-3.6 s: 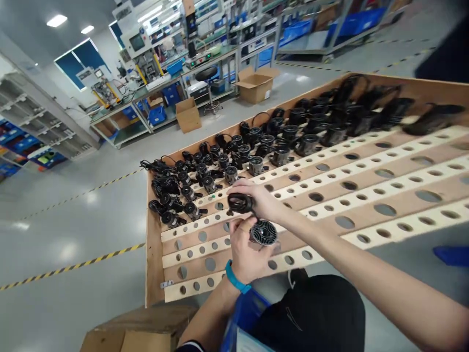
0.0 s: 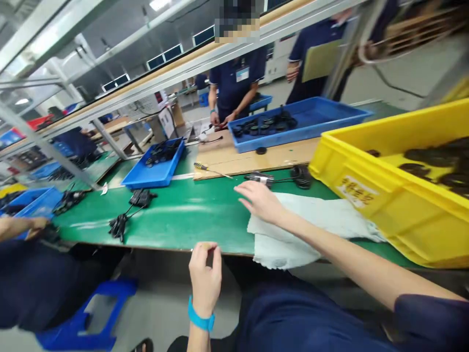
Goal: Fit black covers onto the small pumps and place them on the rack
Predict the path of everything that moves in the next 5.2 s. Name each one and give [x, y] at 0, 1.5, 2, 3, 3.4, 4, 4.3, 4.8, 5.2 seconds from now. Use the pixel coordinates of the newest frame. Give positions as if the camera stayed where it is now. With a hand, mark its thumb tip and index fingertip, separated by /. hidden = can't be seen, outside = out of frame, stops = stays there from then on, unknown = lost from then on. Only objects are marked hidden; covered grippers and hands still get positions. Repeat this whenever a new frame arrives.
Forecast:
small black pump with coiled cord: [259, 180] [255, 178] [222, 215] hidden hidden hidden hidden hidden hidden
left hand: [215, 249]/[218, 247] [269, 176]/[251, 164] [234, 210]/[207, 207] unknown
right hand: [240, 198]/[233, 191] [266, 150]/[265, 151] [205, 170]/[206, 173] unknown

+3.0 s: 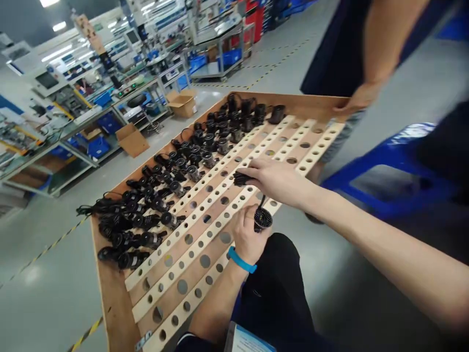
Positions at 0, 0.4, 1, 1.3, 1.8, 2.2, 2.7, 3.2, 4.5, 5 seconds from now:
small black pump with coiled cord: [262, 220] [196, 202] [190, 203] [188, 203] [192, 203] [192, 206] [189, 198] [190, 199] hidden hidden
left hand: [271, 222]/[259, 205] [203, 200]/[194, 195] [198, 202]/[186, 199] [198, 204]/[189, 201] [201, 202]/[187, 200] [200, 205]/[189, 201] [200, 201]/[186, 199] [197, 201]/[186, 201] outside outside
right hand: [248, 181]/[238, 172] [171, 197]/[173, 200] [171, 205]/[171, 208] [170, 202]/[167, 204] [173, 202]/[168, 204] [175, 208]/[169, 211] [183, 186]/[179, 188] [206, 197]/[199, 199] unknown

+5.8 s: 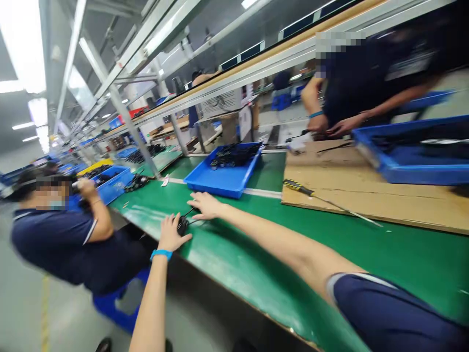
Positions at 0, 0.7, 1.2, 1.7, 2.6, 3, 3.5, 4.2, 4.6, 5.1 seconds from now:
small black pump with coiled cord: [198, 208] [250, 211] [392, 225] [443, 235] hidden hidden [444, 237] stops
small black pump with coiled cord: [223, 213] [270, 215] [452, 250] outside outside outside outside hidden hidden outside
left hand: [189, 236]/[180, 215] [240, 256]/[234, 239] [345, 269]/[341, 246] [370, 271]/[358, 251] unknown
right hand: [193, 219]/[188, 204] [235, 230]/[236, 226] [355, 245]/[353, 240] outside outside unknown

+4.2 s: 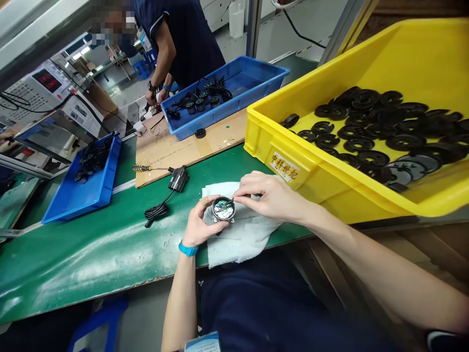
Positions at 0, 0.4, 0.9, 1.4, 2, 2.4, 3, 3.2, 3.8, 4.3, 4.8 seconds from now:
round black ribbed cover: [200, 133] [200, 133] [200, 133] [200, 133] [200, 129] [199, 140] [180, 225] [182, 223] [218, 211] stops
left hand: [229, 223]/[220, 198] [229, 225]/[222, 199] [229, 226]/[222, 197] [229, 226]/[222, 198] [208, 131]/[203, 132] [207, 138]/[202, 141] [187, 229]/[174, 212] [189, 226]/[176, 211] [226, 217]/[214, 198] [225, 215]/[213, 196] [223, 216]/[215, 200]

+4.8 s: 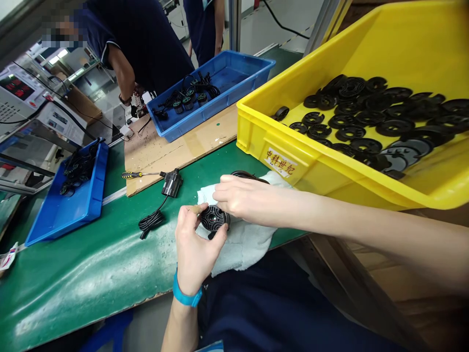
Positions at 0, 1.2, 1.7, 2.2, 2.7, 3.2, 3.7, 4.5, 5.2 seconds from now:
round black ribbed cover: [214, 218] [151, 230] [203, 219] [211, 217] [211, 218] [214, 212] [214, 211] [213, 214] [207, 221]
left hand: [222, 223]/[211, 206] [181, 221]/[161, 211] [225, 217]/[212, 201] [223, 220]/[213, 204] [222, 219]/[213, 207] [225, 217]/[212, 202] [227, 216]/[211, 200] [229, 220]/[213, 205] [229, 219]/[215, 205]

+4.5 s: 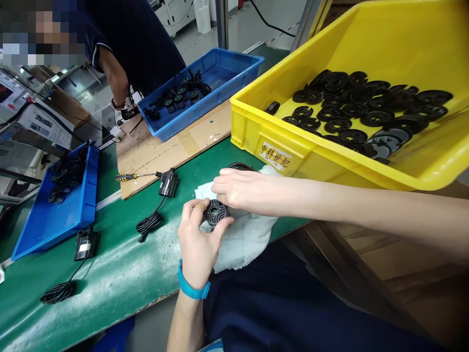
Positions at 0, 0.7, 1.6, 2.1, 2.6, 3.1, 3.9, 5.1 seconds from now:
left hand: [229, 216]/[213, 202] [230, 216]/[215, 202] [211, 199]/[213, 188] [205, 201]/[210, 186] [205, 204]/[212, 187] [216, 207]/[222, 190] [226, 209]/[223, 192] [217, 200]/[224, 198]
right hand: [223, 202]/[230, 204] [220, 205]/[226, 209] [218, 200]/[230, 208] [219, 201]/[230, 207] [218, 200]/[224, 205] [224, 200]/[228, 206] [222, 199]/[224, 204] [221, 203]/[219, 206]

